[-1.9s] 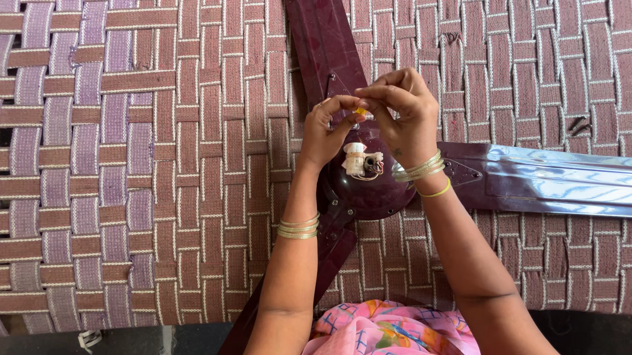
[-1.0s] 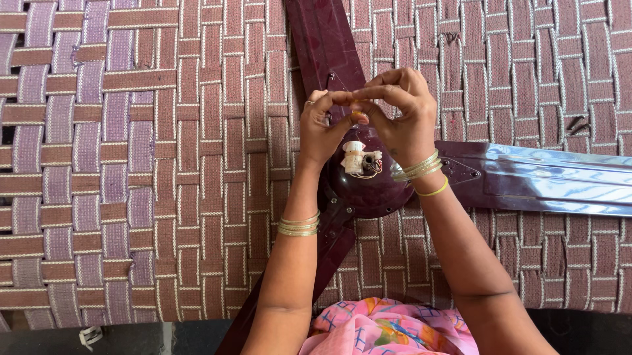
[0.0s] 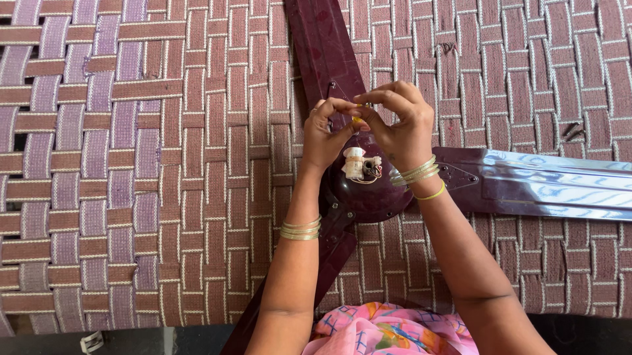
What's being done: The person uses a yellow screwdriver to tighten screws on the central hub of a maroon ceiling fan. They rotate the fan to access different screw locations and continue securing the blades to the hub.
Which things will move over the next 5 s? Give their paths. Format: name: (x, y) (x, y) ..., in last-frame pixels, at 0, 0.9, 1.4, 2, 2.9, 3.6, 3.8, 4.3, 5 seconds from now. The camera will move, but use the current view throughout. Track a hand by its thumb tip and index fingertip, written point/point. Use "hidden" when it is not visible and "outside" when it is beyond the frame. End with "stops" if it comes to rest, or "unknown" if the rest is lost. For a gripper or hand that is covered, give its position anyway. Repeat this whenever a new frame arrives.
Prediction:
yellow screwdriver: (357, 120) (356, 120) (354, 117) (292, 102) (297, 87) (305, 83) (309, 96) (401, 179) (364, 183)
left hand: (367, 124)/(358, 109) (367, 123)/(360, 108) (366, 125)/(354, 112) (290, 99)/(304, 89) (298, 91)/(310, 92) (302, 88)/(315, 85) (311, 89)/(317, 82) (398, 186)/(398, 173) (360, 189)/(362, 177)
right hand: (358, 107)/(362, 96) (354, 106)/(365, 98) (357, 108)/(351, 95) (352, 134)/(351, 124) (586, 107)/(594, 103) (625, 54)/(621, 50) (482, 80)/(477, 69) (397, 198)/(412, 169) (354, 191)/(360, 174)

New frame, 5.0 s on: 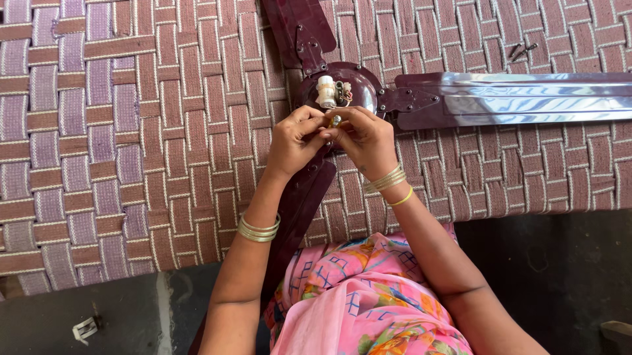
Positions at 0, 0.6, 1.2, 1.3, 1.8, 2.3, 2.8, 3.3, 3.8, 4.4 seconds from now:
yellow screwdriver: (335, 122) (332, 124) hidden hidden hidden (327, 140) (331, 136) stops
left hand: (332, 131)/(333, 120) (332, 130)/(330, 125) (331, 139)/(320, 140) (332, 145)/(320, 143) (330, 147)/(334, 146) (330, 142)/(331, 131) (326, 143)/(332, 137) (333, 148)/(331, 137) (333, 142)/(329, 136) (331, 143)/(326, 143)
right hand: (326, 129)/(329, 112) (329, 124)/(331, 109) (345, 104)/(326, 136) (329, 112)/(329, 146) (320, 116)/(338, 147) (324, 127)/(330, 118) (342, 128)/(331, 119) (352, 135)/(336, 119) (337, 134)/(340, 124) (328, 139)/(336, 126)

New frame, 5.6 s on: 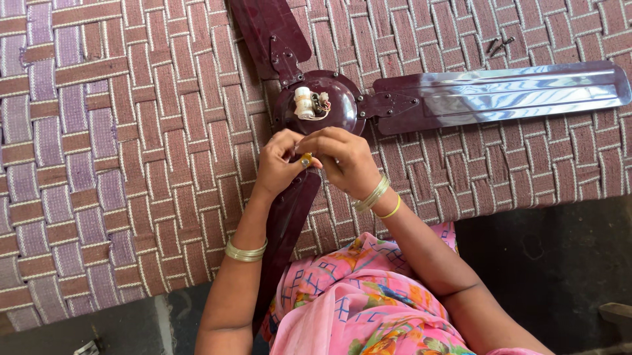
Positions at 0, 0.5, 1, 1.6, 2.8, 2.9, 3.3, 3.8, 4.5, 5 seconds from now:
yellow screwdriver: (306, 159) (317, 143) hidden hidden hidden hidden (313, 149) (311, 149) (310, 149) (315, 152)
dark green cloth: hidden hidden hidden hidden (117, 106) (179, 112) (235, 106) (208, 104) (160, 140) (160, 140)
left hand: (318, 161)/(308, 151) (315, 161)/(309, 151) (311, 154)/(305, 149) (307, 154)/(305, 146) (193, 135)/(171, 114) (190, 135)/(170, 115) (216, 126)/(197, 114) (240, 136)/(229, 121) (237, 145)/(233, 146) (311, 159)/(307, 155)
right hand: (319, 153)/(302, 147) (320, 141)/(316, 125) (321, 158)/(310, 147) (313, 157)/(309, 147) (330, 161)/(319, 153) (326, 161)/(314, 152) (316, 150)/(311, 140) (310, 144)/(313, 133) (318, 139)/(310, 135) (312, 147)/(309, 136)

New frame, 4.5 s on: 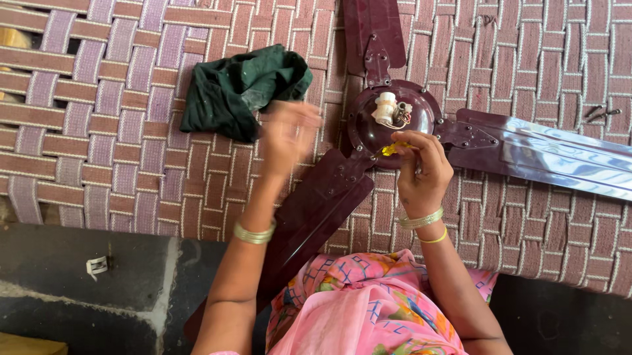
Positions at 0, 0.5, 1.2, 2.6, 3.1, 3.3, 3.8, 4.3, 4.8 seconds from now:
yellow screwdriver: (392, 149) (390, 153) (387, 151) (386, 153) (385, 156) (391, 152) (469, 159) (539, 149) (604, 139)
left hand: (317, 122)/(312, 121) (380, 159)/(376, 153) (379, 159)/(375, 153) (384, 169)/(372, 153) (378, 165)/(375, 154) (374, 160)/(378, 158) (376, 164)/(379, 157) (373, 151)/(371, 146) (375, 155)/(370, 146)
right hand: (403, 142)/(399, 136) (393, 147)/(396, 136) (386, 152)/(391, 138) (395, 150)/(394, 140) (392, 149)/(390, 139) (391, 152)/(390, 138) (489, 147)/(491, 139) (381, 188)/(377, 175) (414, 193)/(419, 188)

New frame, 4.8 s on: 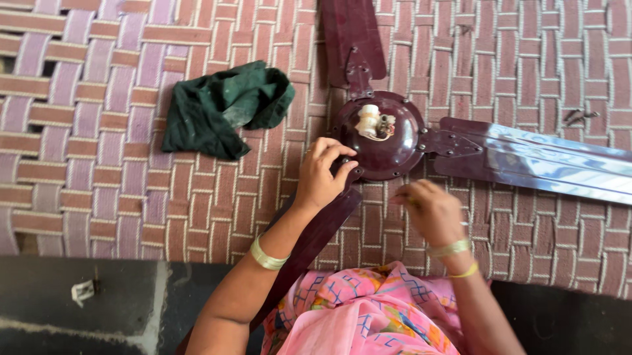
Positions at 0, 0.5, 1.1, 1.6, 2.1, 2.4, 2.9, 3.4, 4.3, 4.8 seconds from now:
yellow screwdriver: (576, 134) (630, 122) outside (444, 167) (365, 154) (365, 151) (359, 149) (348, 154) (349, 147) hidden
left hand: (355, 162)/(350, 153) (355, 162)/(346, 153) (353, 159)/(348, 152) (341, 160)/(346, 151) (345, 163)/(346, 152) (344, 164)/(347, 153) (351, 162)/(350, 152) (349, 157)/(343, 155) (344, 158)/(351, 148) (342, 160)/(343, 156)
right hand: (396, 198)/(401, 192) (608, 115)/(614, 116) (620, 98)/(630, 88) (456, 162)/(467, 153) (365, 154)/(377, 143) (360, 151)/(376, 142) (350, 148)/(364, 138) (354, 160)/(344, 152) (353, 139)/(342, 133) (350, 125)/(334, 144)

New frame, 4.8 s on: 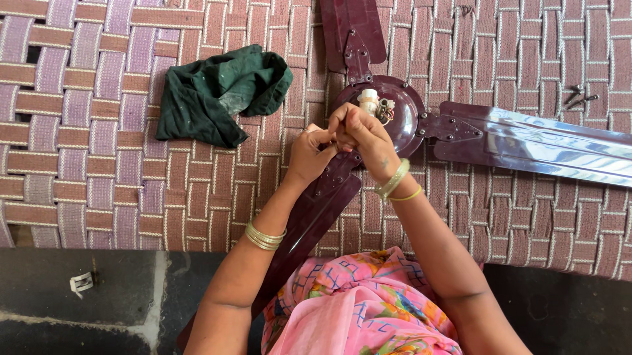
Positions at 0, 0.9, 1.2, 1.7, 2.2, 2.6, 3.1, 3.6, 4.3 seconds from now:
yellow screwdriver: hidden hidden (348, 139) (346, 138) (345, 136) (354, 140) (369, 137) (368, 130) (363, 137)
left hand: (342, 146)/(343, 142) (350, 147)/(340, 142) (352, 146)/(340, 140) (346, 142)/(342, 137) (350, 149)/(343, 139) (349, 146)/(343, 142) (348, 152)/(336, 133) (345, 156)/(333, 139) (313, 156)/(304, 152)
right hand: (353, 109)/(335, 129) (343, 104)/(333, 113) (352, 98)/(342, 107) (332, 116)/(334, 114) (355, 127)/(343, 114) (356, 134)/(355, 120) (372, 138)/(371, 130) (379, 129)/(376, 118) (374, 136)/(369, 122)

